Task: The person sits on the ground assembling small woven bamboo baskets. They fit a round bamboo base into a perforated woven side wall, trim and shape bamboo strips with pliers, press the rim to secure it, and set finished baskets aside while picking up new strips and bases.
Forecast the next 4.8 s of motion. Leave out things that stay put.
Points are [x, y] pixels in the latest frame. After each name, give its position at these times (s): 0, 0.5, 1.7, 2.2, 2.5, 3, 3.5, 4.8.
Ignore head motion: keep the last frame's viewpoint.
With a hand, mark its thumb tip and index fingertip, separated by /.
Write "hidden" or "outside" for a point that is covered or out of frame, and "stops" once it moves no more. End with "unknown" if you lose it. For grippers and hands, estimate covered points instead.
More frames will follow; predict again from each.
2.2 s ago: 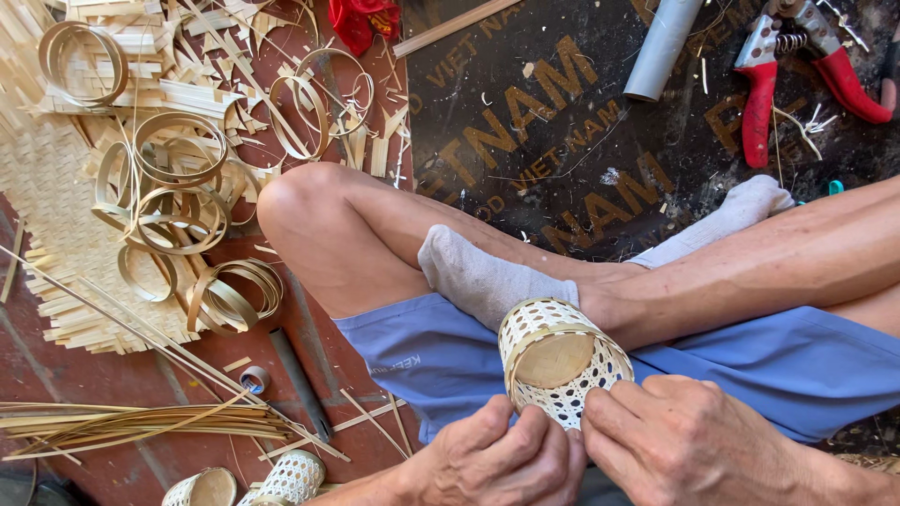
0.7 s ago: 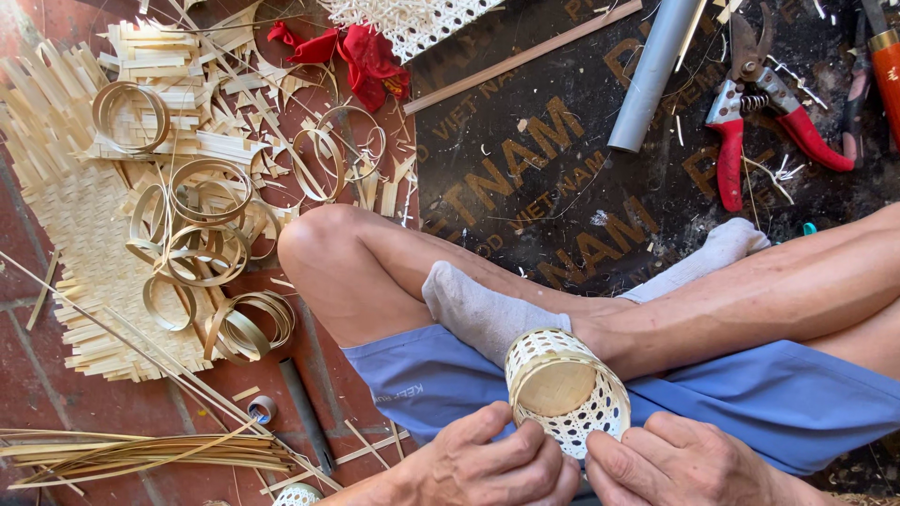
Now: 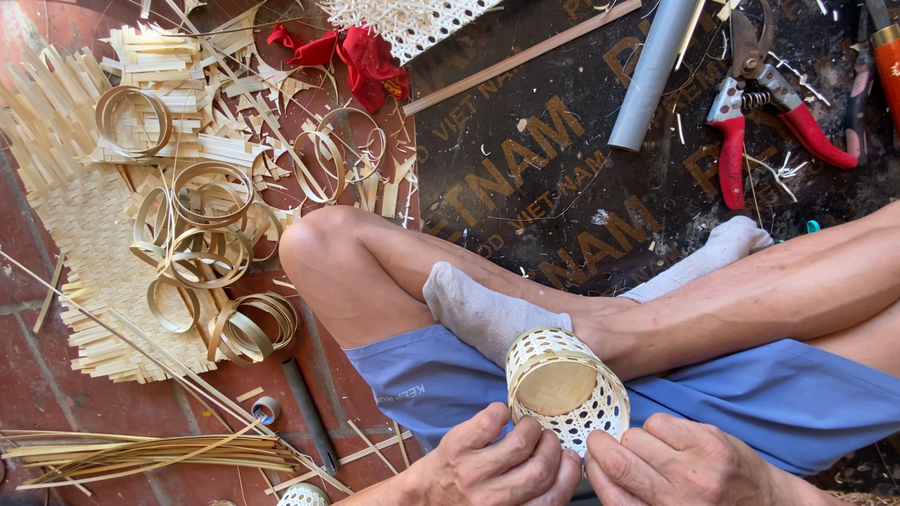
small woven bamboo basket with rim: [565, 391] [565, 389] [565, 397] [565, 394] [571, 397] [592, 412] [575, 399] [558, 365]
left hand: [539, 467]/[565, 453] [561, 482]/[569, 439] [526, 490]/[550, 461] [529, 490]/[550, 461] [533, 503]/[550, 472] outside [541, 499]/[565, 469] [532, 451]/[556, 418]
right hand: [619, 467]/[603, 453] [631, 486]/[608, 463] [612, 470]/[593, 458] [623, 485]/[602, 445] [647, 500]/[632, 471] outside/[653, 502] [637, 505]/[630, 487] [644, 455]/[607, 405]

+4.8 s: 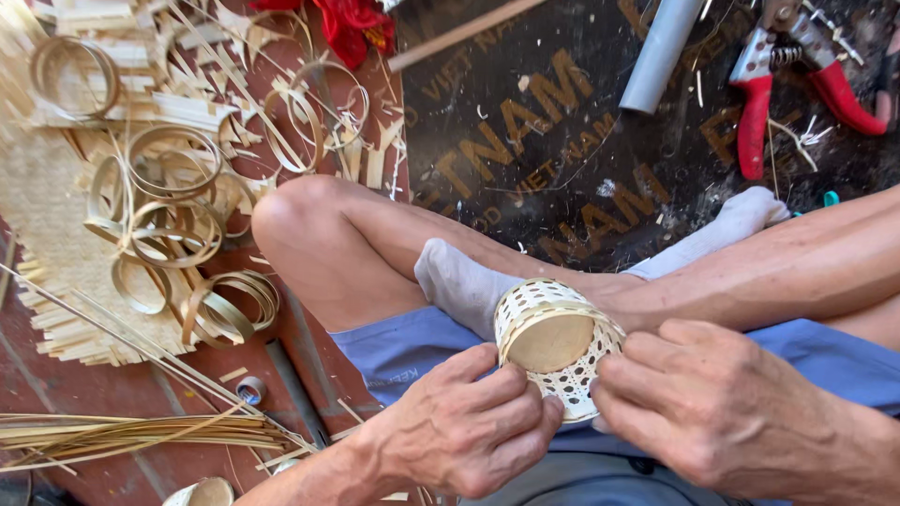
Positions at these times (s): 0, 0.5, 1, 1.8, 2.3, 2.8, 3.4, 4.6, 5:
small woven bamboo basket with rim: [557, 346] [562, 366] [560, 372] [550, 365] [546, 365] [547, 362] [560, 358] [527, 359] [541, 382]
left hand: [530, 435]/[555, 402] [516, 477]/[536, 444] [515, 459]/[533, 443] [528, 417]/[533, 425] [521, 437]/[529, 436] [521, 452]/[534, 438] [513, 427]/[498, 381] [495, 345]/[493, 311] [537, 460]/[505, 321]
right hand: [644, 436]/[607, 386] [645, 446]/[636, 427] [623, 440]/[636, 427] [606, 434]/[618, 418] [635, 450]/[611, 416] [608, 469]/[614, 445] [616, 460]/[601, 428] [553, 328]/[550, 325] [539, 335]/[547, 316]

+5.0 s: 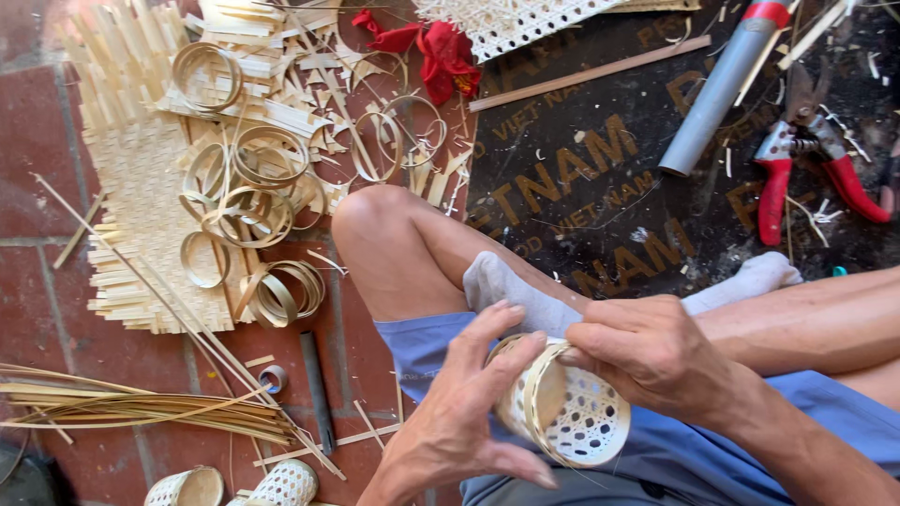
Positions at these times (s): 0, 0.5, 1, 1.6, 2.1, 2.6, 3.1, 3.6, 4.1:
small woven bamboo basket with rim: [561, 401] [542, 349] [552, 346] [540, 370] [541, 366] [537, 352] [537, 352] [551, 309] [561, 322]
left hand: [550, 474]/[539, 333] [561, 373]/[504, 292] [561, 378]/[522, 293] [517, 425]/[561, 308] [531, 408]/[548, 301] [516, 344]/[549, 293] [522, 354]/[543, 285] [529, 329]/[553, 255] [538, 350]/[575, 259]
right hand: [563, 357]/[574, 339] [569, 381]/[582, 365] [573, 371]/[581, 359] [571, 334]/[583, 323] [551, 321]/[580, 316] [560, 334]/[573, 323] [543, 345]/[574, 332] [568, 280]/[592, 271] [577, 285]/[593, 282]

